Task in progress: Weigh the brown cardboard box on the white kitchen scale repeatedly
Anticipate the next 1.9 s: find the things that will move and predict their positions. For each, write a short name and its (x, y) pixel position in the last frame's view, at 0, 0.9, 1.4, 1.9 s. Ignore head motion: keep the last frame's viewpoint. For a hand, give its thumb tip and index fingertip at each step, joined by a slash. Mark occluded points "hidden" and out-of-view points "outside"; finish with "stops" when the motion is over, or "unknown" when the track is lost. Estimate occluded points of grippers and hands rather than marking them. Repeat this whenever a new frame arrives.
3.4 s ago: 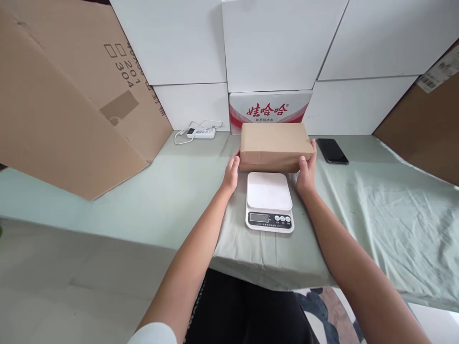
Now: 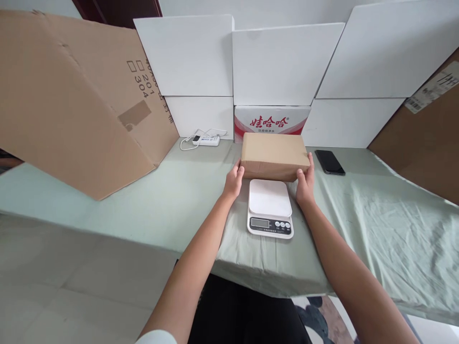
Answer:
small brown cardboard box: (275, 156) (286, 181) (285, 181) (284, 175)
right hand: (296, 171)/(306, 153) (315, 203)/(324, 180) (321, 203)/(331, 178) (319, 196)/(326, 169)

